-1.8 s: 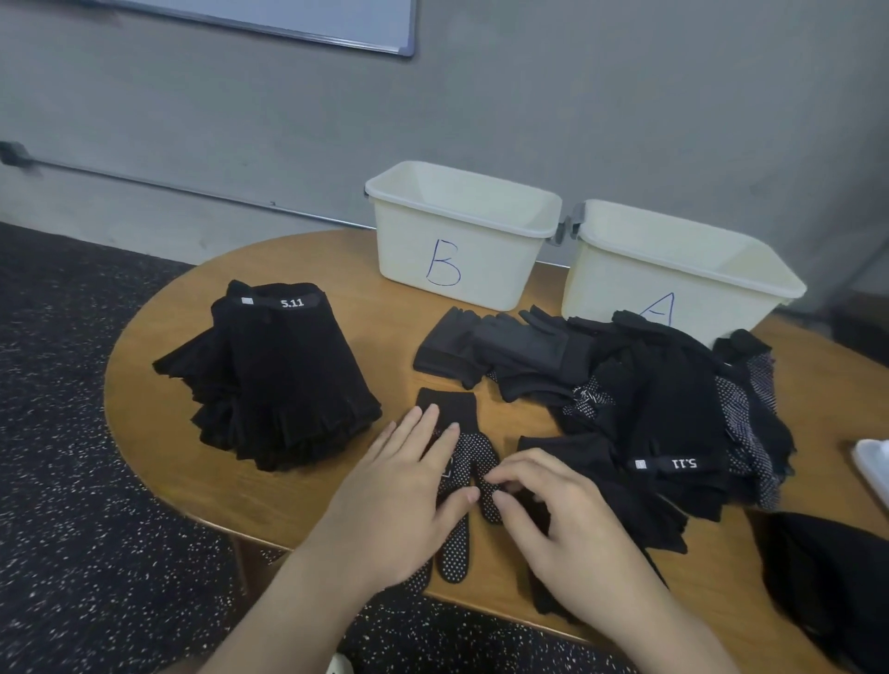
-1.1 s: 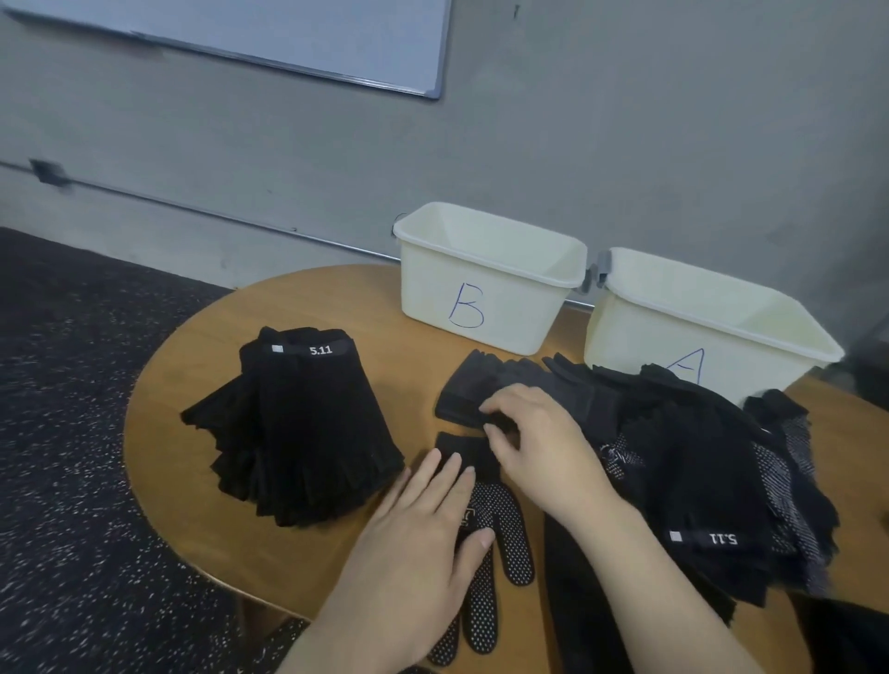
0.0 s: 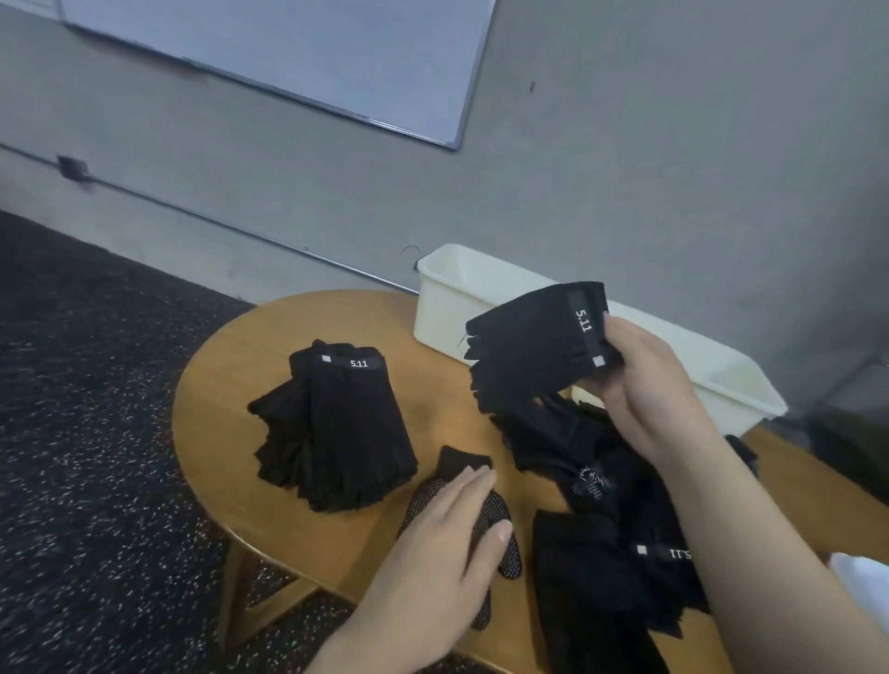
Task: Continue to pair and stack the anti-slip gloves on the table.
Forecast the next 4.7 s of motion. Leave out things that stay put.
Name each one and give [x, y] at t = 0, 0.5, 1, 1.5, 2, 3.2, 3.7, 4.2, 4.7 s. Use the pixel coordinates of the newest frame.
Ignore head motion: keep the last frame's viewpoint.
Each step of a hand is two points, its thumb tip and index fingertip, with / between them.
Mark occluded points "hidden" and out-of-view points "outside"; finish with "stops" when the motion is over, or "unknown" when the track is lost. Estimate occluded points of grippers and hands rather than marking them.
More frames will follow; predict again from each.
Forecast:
black fingerless 5.11 glove: [539, 343] [571, 541] [564, 544] [604, 516] [634, 523] [600, 607] [588, 604] stops
left hand: [514, 519]/[501, 454] [543, 525]/[528, 481] [532, 506]/[537, 496] [560, 516]/[570, 491] [599, 510]/[575, 482] [569, 556]/[562, 581] [566, 526]/[544, 488] [578, 529]/[581, 514] [570, 522]/[571, 529]
right hand: [595, 326]/[563, 327] [624, 492]/[582, 486] [626, 514]/[601, 502] [674, 511]/[657, 494] [703, 513]/[683, 497] [602, 544]/[631, 570] [589, 551]/[613, 526] [591, 543]/[606, 515] [583, 550]/[605, 515]

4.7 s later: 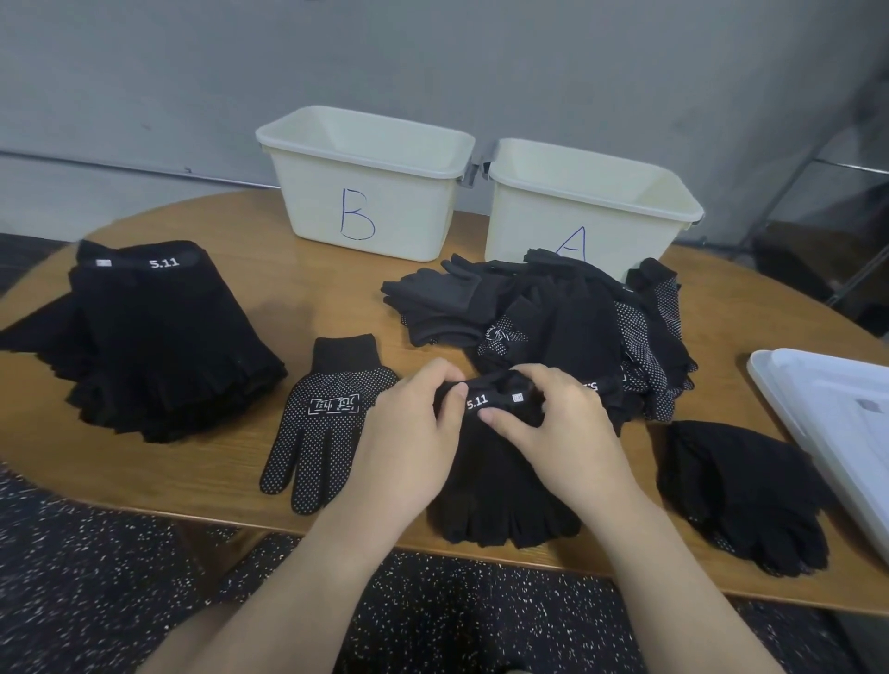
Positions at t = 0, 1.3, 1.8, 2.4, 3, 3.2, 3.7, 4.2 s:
black fingerless 5.11 glove: [493, 459] [451, 420] [214, 329] outside outside [2, 257] hidden hidden
black fingerless 5.11 glove: hidden hidden hidden hidden [66, 312] [93, 306] [143, 325] [125, 356]
left hand: [459, 383]/[462, 390] [402, 398]/[419, 392] [169, 367]/[185, 337] outside [30, 294]/outside [1, 259]/[22, 243] [40, 310]/[34, 306] [54, 325]/[75, 316]
right hand: [481, 408]/[507, 368] [464, 352]/[454, 321] [210, 244]/[214, 228] outside/[23, 141] [18, 205]/[95, 205] [98, 226]/[97, 224] [139, 259]/[146, 263] [66, 303]/[66, 247]

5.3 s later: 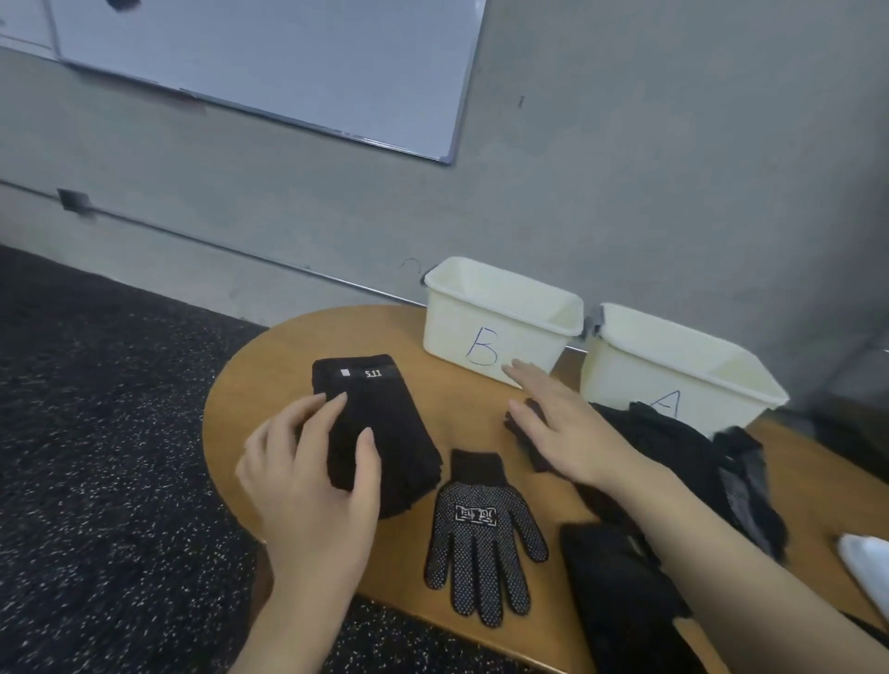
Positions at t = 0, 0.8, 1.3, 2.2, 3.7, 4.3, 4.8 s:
black fingerless 5.11 glove: hidden [556, 425] [560, 418] [597, 397] [579, 458] [558, 518] [585, 513]
left hand: [363, 435]/[345, 404] [554, 522]/[519, 460] [560, 525]/[528, 466] [563, 493]/[555, 467] [560, 429]/[588, 442] [581, 519]/[576, 488] [557, 504]/[563, 477]
right hand: [509, 401]/[503, 362] [556, 456]/[564, 441] [580, 431]/[572, 430] [645, 357]/[655, 385] [595, 430]/[582, 425] [591, 475]/[588, 497] [653, 486]/[629, 502]

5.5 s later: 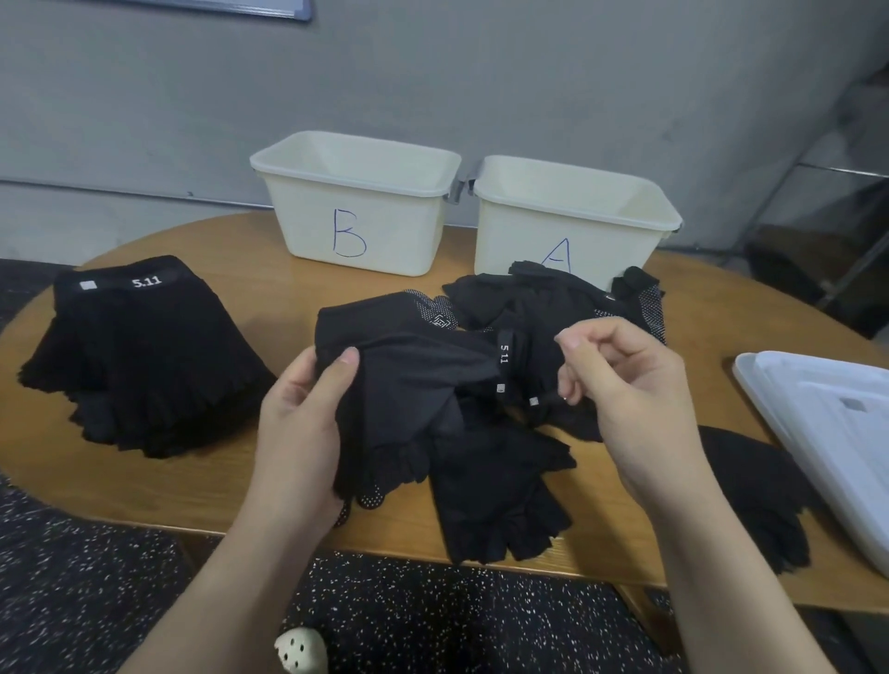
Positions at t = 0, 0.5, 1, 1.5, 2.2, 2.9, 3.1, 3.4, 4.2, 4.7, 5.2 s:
black fingerless 5.11 glove: [392, 389] [434, 421] [473, 445] [475, 463] [496, 486] stops
black fingerless 5.11 glove: [479, 364] [479, 364] [479, 364] [479, 364] [479, 364] [421, 342] [431, 340] [424, 334] [436, 278] [405, 352] [427, 365]
left hand: [353, 354]/[370, 334] [399, 381]/[422, 357] [426, 419]/[442, 419] [419, 428]/[410, 400] [507, 472]/[497, 394] [391, 403]/[369, 354] [391, 404]/[369, 353] [392, 406]/[370, 355] [389, 361]/[391, 329] [396, 381]/[401, 396] [386, 373]/[391, 383]
right hand: [565, 337]/[557, 352] [477, 378]/[474, 350] [507, 404]/[503, 417] [490, 428]/[506, 418] [514, 396]/[520, 385] [431, 356]/[437, 337] [440, 343]/[441, 342] [432, 341]/[438, 341] [492, 252]/[460, 248] [469, 320]/[422, 334] [489, 356]/[466, 335]

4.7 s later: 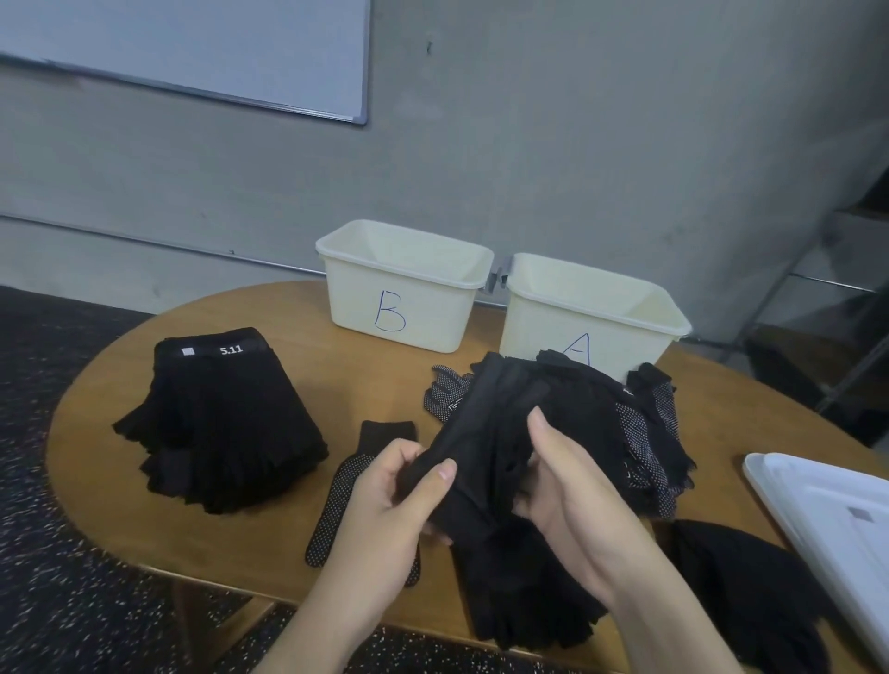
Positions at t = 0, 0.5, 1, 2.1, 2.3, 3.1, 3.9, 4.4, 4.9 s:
black fingerless 5.11 glove: [483, 445] [490, 454] [542, 433] [537, 495] [511, 526] [521, 554] [519, 561] [535, 559] [557, 526]
left hand: [448, 461]/[450, 474] [442, 452]/[439, 460] [507, 525]/[508, 430] [481, 429]/[494, 427] [478, 444]/[470, 483] [482, 480]/[466, 449] [484, 499]/[479, 464] [522, 512]/[508, 485] [536, 513]/[540, 494]
right hand: [522, 414]/[473, 419] [531, 444]/[511, 423] [575, 430]/[544, 414] [564, 442]/[559, 472] [552, 469]/[563, 507] [536, 488]/[536, 498] [508, 517]/[516, 465] [527, 497]/[531, 489] [603, 445]/[592, 445]

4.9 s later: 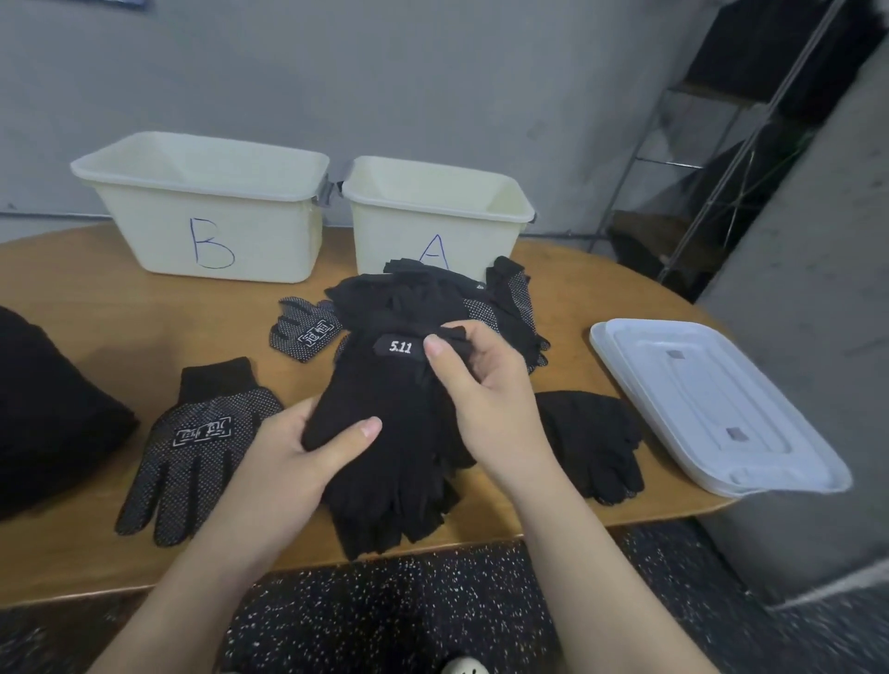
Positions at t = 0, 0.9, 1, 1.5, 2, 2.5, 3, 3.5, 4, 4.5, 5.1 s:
black fingerless 5.11 glove: [393, 431] [391, 471] [379, 467] [197, 402] outside outside hidden hidden hidden hidden hidden
left hand: [375, 423]/[381, 404] [346, 423]/[350, 413] [331, 423]/[332, 414] [67, 359]/[58, 289] outside outside outside outside outside outside outside
right hand: [432, 340]/[425, 343] [451, 462]/[433, 438] [446, 463]/[427, 437] [302, 353]/[274, 339] outside outside outside outside outside outside outside

